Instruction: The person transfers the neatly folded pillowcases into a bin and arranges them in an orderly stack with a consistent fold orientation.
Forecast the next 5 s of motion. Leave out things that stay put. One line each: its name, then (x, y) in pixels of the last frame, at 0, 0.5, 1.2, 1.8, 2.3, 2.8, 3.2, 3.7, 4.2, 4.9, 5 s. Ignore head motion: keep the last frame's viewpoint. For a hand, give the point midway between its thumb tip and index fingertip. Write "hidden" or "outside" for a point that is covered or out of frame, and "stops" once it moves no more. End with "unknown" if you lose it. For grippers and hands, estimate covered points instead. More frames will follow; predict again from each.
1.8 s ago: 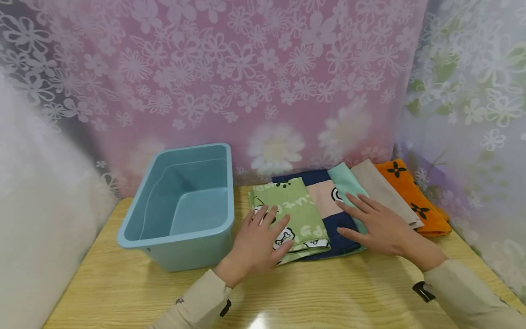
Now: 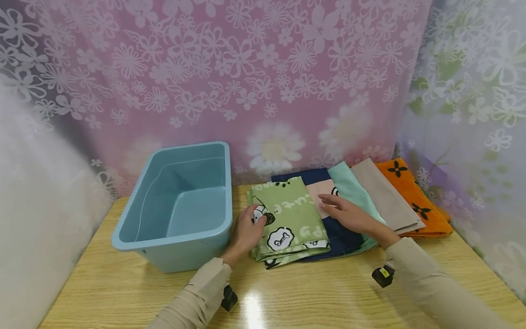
green cartoon-print pillowcase: (288, 218) (288, 218) (288, 218) (287, 217) (290, 211) (294, 199) (289, 186) (258, 170) (221, 168) (186, 174) (183, 176)
left hand: (267, 208) (261, 206) (263, 206) (269, 212) (272, 203) (273, 190) (267, 172) (239, 156) (209, 157) (173, 169) (171, 172)
right hand: (325, 200) (319, 202) (313, 201) (309, 206) (313, 199) (319, 184) (316, 168) (293, 151) (257, 150) (219, 158) (216, 160)

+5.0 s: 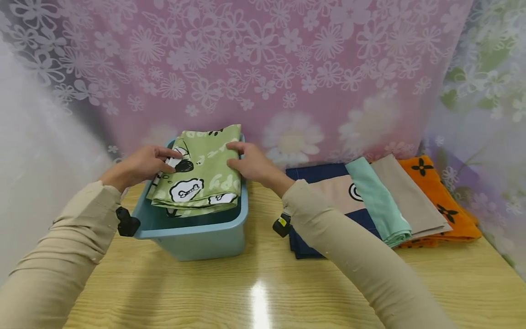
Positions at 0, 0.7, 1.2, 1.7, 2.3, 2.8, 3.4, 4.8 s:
green cartoon-print pillowcase: (201, 169) (198, 178) (214, 202) stops
left hand: (187, 163) (183, 173) (197, 168) (232, 169) (284, 190) (315, 209) (315, 220) (305, 204)
right hand: (233, 153) (230, 160) (229, 172) (260, 167) (313, 179) (346, 188) (356, 199) (356, 192)

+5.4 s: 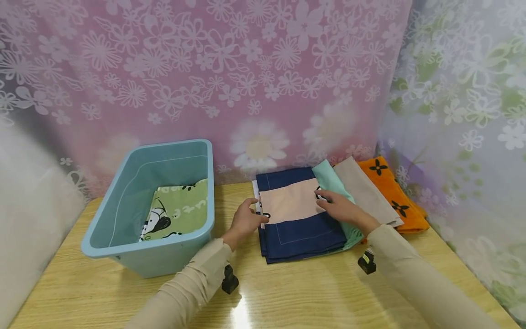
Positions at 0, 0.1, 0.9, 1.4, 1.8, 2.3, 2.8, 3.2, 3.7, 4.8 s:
navy and pink pillowcase: (298, 210) (298, 210) (300, 210) (301, 210) (298, 208) (297, 203) (301, 196) (303, 190) (286, 172) (181, 168)
left hand: (269, 208) (270, 208) (279, 210) (279, 212) (277, 207) (278, 201) (277, 190) (277, 176) (260, 154) (178, 155)
right hand: (320, 194) (319, 195) (316, 197) (317, 199) (316, 195) (318, 186) (319, 174) (319, 164) (311, 144) (234, 143)

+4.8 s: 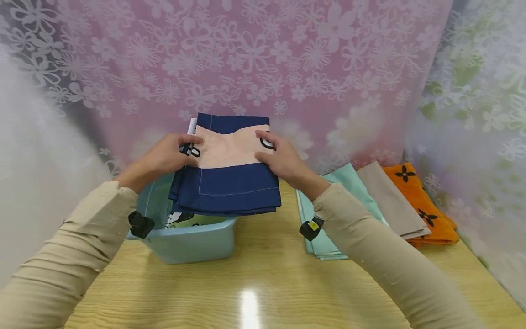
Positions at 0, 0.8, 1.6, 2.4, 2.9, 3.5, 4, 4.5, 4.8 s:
navy and pink pillowcase: (229, 161) (201, 171) (193, 177) (213, 195) stops
left hand: (207, 151) (182, 165) (175, 175) (181, 171) (203, 171) (247, 174) (269, 182) (290, 192) (305, 206)
right hand: (261, 141) (233, 154) (224, 159) (219, 178) (240, 172) (275, 171) (303, 179) (326, 189) unknown

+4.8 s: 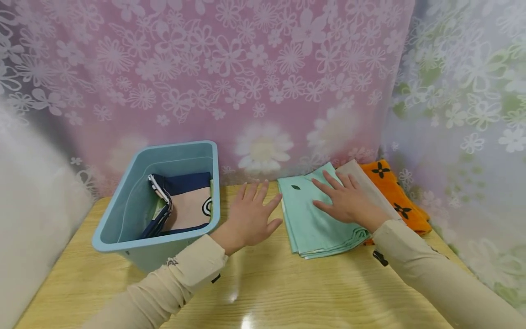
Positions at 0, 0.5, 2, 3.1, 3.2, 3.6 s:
mint green pillowcase: (317, 214) (317, 214) (324, 209) (322, 203) (323, 201) (320, 191)
left hand: (287, 206) (296, 213) (302, 203) (299, 204) (299, 201) (295, 190)

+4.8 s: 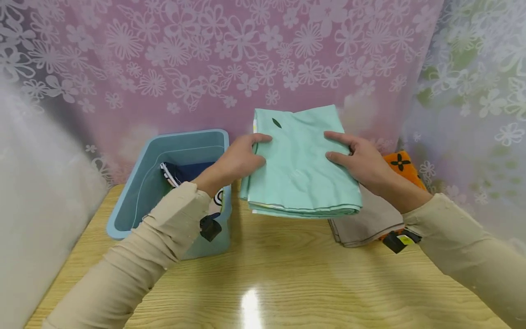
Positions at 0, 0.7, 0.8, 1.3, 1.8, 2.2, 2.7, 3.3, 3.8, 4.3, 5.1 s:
mint green pillowcase: (301, 163) (251, 152) (242, 153) (210, 159) (186, 166) (177, 172) (177, 174) (188, 191) stops
left hand: (272, 149) (229, 143) (223, 144) (195, 149) (174, 160) (166, 169) (166, 172) (170, 163) (186, 164) (220, 162) (267, 172)
right hand: (329, 143) (286, 134) (279, 134) (249, 140) (224, 147) (217, 152) (214, 155) (215, 169) (243, 163) (267, 161) (313, 170)

